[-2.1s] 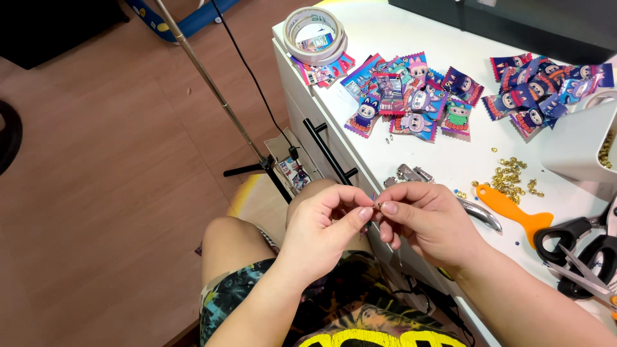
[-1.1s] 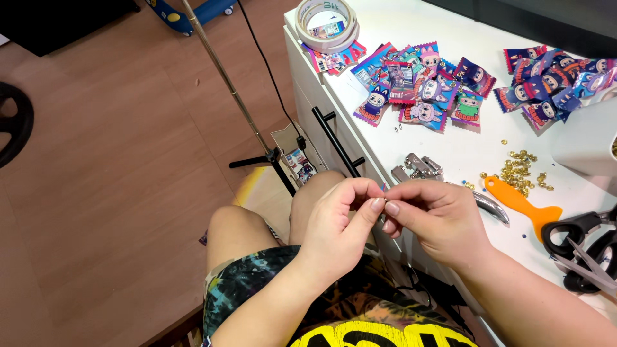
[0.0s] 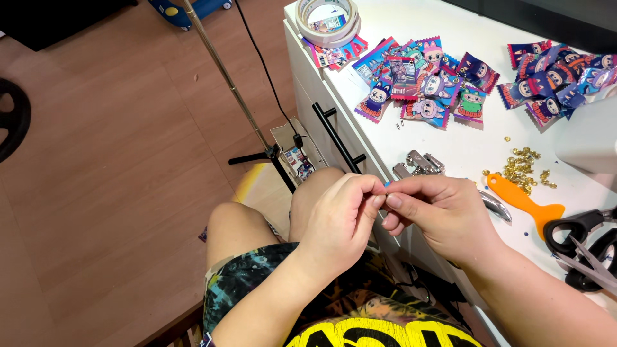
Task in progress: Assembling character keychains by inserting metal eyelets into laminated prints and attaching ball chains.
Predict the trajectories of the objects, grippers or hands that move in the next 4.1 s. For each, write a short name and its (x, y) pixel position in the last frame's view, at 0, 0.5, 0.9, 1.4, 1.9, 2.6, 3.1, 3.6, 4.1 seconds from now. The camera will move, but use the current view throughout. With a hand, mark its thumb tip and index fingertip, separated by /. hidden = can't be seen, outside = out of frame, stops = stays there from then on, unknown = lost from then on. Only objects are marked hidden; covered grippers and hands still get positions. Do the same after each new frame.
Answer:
beige bunny keychain: (387, 187) (384, 185) (387, 184) (388, 179) (389, 185) (369, 184) (381, 191) (382, 206) (382, 208)
left hand: (379, 192)/(382, 195) (376, 192)/(381, 195) (378, 195)/(382, 196) (381, 198)/(382, 196) (379, 197)/(382, 196) (376, 198)/(382, 195) (372, 195)/(374, 199) (374, 198)/(375, 205) (369, 202)/(378, 202)
right hand: (390, 198)/(383, 193) (386, 202)/(381, 196) (387, 201)/(378, 197) (388, 198)/(381, 197) (391, 199)/(384, 201) (389, 198)/(384, 197) (390, 201)/(383, 201) stops

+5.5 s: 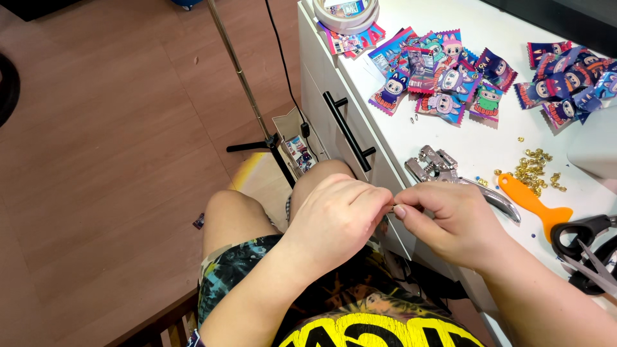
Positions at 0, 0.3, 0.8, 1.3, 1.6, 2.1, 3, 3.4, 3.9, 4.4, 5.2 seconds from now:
beige bunny keychain: (389, 206) (384, 194) (400, 203) (405, 211) (399, 231) (396, 225) (376, 191) (386, 195) (383, 198) (379, 196) (381, 191)
metal eyelet pliers: (459, 179) (459, 179) (459, 179) (459, 179) (459, 179) (459, 179) (456, 192) outside outside outside outside
white plastic container: (595, 143) (595, 143) (595, 143) (595, 143) (595, 143) (595, 143) (595, 143) (595, 143) (595, 143) outside outside
left hand: (380, 200)/(383, 204) (381, 201)/(384, 202) (386, 201)/(394, 199) (398, 208)/(399, 209) (399, 219)/(397, 225) (391, 208)/(393, 213) (313, 149)/(325, 173) (327, 159)/(349, 155) (331, 165)/(372, 143) stops
right hand: (399, 206)/(392, 211) (399, 204)/(390, 207) (404, 198)/(401, 206) (408, 207)/(408, 217) (414, 223)/(409, 225) (414, 220)/(409, 224) (427, 188)/(452, 158) outside outside outside outside

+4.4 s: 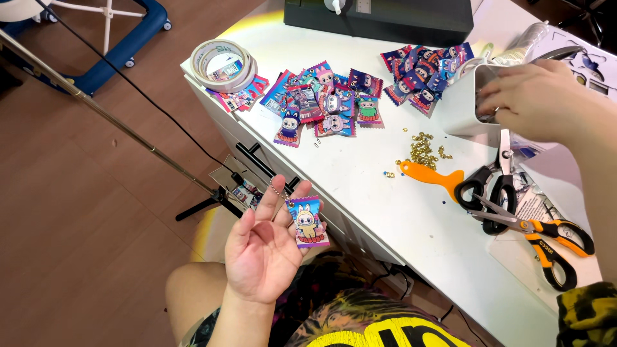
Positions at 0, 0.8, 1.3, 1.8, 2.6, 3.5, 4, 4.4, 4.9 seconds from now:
beige bunny keychain: (308, 222) (306, 217) (309, 204) (292, 225) (299, 185) hidden hidden (290, 190) (297, 193)
purple bunny keychain: (336, 101) (336, 101) (336, 101) (336, 101) (336, 171) (321, 183) (311, 186) (330, 203) (328, 215)
metal eyelet pliers: (521, 82) (504, 113) stops
white plastic container: (479, 100) (489, 121) (474, 124) stops
left hand: (254, 212)/(283, 179) (250, 214)/(281, 177) (240, 212)/(273, 168) (247, 238)/(271, 183) (317, 189)/(311, 162) (301, 190)/(301, 194) (291, 192)/(295, 191) (282, 191)/(304, 174) (330, 204)/(327, 201)
right hand: (495, 109)/(481, 115) (511, 116)/(526, 130) (436, 154)/(438, 129) (348, 117)/(353, 81) (346, 158)/(347, 148) (347, 159)/(337, 152) (346, 153)/(338, 151) (333, 190)/(328, 190) (327, 195)/(323, 193)

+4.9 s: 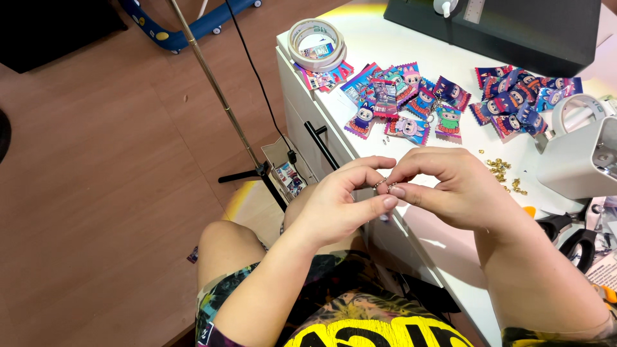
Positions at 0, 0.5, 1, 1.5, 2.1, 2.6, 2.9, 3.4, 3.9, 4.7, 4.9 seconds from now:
beige bunny keychain: (361, 180) (368, 186) (356, 159) (344, 169) (352, 178) hidden hidden hidden hidden hidden (326, 196)
purple bunny keychain: (385, 210) (349, 195) (328, 172) (319, 194) (339, 189) (369, 207) (382, 209) (375, 210) (353, 209) (347, 206) (346, 204)
pale pink bunny keychain: (407, 128) (407, 128) (407, 128) (407, 128) (407, 128) (437, 110) (419, 140) (409, 175) (394, 182) (356, 185) (373, 177)
left hand: (392, 200)/(388, 196) (340, 168)/(360, 151) (260, 159)/(308, 116) (252, 160)/(310, 118) (320, 168)/(350, 144) (375, 175)/(388, 166) (384, 171)/(400, 168) (378, 174)/(389, 170) (342, 170)/(361, 148) (317, 163)/(348, 133) (313, 167)/(349, 141)
right hand: (392, 189)/(388, 187) (387, 163)/(377, 153) (376, 164)/(349, 157) (436, 108)/(421, 108) (410, 145)/(416, 122) (454, 129)/(425, 119) (445, 161)/(408, 139) (434, 191)/(395, 165) (409, 173)/(372, 168) (364, 195)/(361, 160) (378, 177)/(376, 151)

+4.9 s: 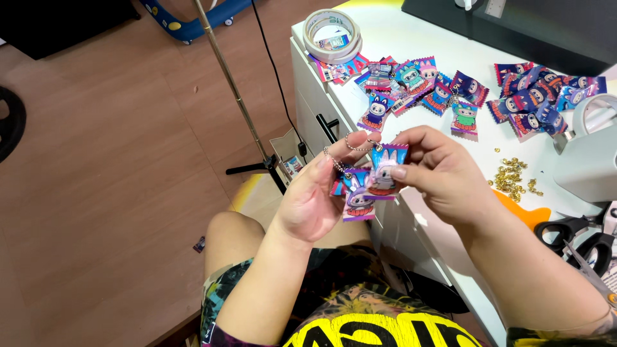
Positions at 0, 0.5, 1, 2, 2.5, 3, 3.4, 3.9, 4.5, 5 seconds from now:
beige bunny keychain: (337, 187) (366, 195) hidden hidden hidden hidden hidden (335, 203) (299, 200) hidden
purple bunny keychain: (358, 196) (344, 210) (350, 215) (354, 188) (373, 180) (384, 192) (388, 202) (360, 204) (327, 218) (342, 207)
pale pink bunny keychain: (386, 170) (394, 186) (394, 188) (359, 181) hidden hidden hidden (373, 194) (329, 191) (350, 191)
green bunny keychain: (464, 119) (464, 119) (464, 119) (493, 114) (492, 124) (448, 153) (439, 166) (387, 178) (350, 178) (355, 180)
dark purple character keychain: (469, 89) (469, 89) (469, 89) (460, 105) (436, 149) (436, 149) (436, 149) (436, 149) (434, 151) (439, 135)
left hand: (326, 157)/(363, 132) (321, 184)/(383, 152) (383, 242)/(397, 164) (359, 178)/(368, 148) (392, 177)/(397, 163) (386, 167)/(402, 173) (395, 182)/(399, 183) (314, 177)/(362, 140) (242, 171)/(312, 121) (326, 212)/(363, 155)
right hand: (391, 170)/(390, 144) (397, 185)/(382, 154) (398, 186)/(381, 166) (492, 126)/(490, 95) (503, 139)/(489, 109) (458, 170)/(456, 142) (441, 181)/(437, 157) (411, 200)/(397, 159) (420, 160)/(440, 136) (428, 161)/(430, 108)

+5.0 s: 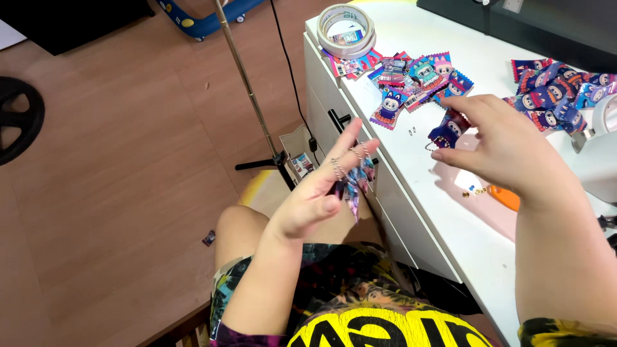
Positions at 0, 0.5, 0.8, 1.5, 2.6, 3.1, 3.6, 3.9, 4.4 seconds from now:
beige bunny keychain: hidden hidden hidden (347, 204) (305, 136) (340, 156) stops
purple bunny keychain: (351, 197) (355, 199) (357, 200) (363, 204) (333, 160) (278, 162) (334, 119) (347, 136) (361, 171)
pale pink bunny keychain: (359, 181) (364, 188) (366, 192) (375, 203) (342, 132) (306, 149) (340, 97) (360, 119) (381, 157)
green bunny keychain: (364, 170) (391, 184) (414, 205) (384, 189) (404, 84) (365, 123) (410, 95) (451, 69) (497, 96)
dark purple character keychain: (449, 128) (432, 161) (422, 168) (412, 180) (388, 71) (341, 104) (365, 59) (403, 82) (438, 112)
left hand: (336, 200)/(373, 147) (410, 202)/(408, 183) (415, 202)/(416, 198) (338, 181)/(391, 163) (200, 119)/(301, 13) (234, 78)/(312, 30) (337, 142)/(327, 51) (337, 167)/(342, 69) (335, 190)/(359, 77)
right hand: (438, 155)/(441, 102) (420, 193)/(426, 137) (415, 192)/(406, 150) (418, 188)/(405, 185) (381, 156)/(371, 155) (379, 156)/(370, 161) (376, 159)/(367, 159) stops

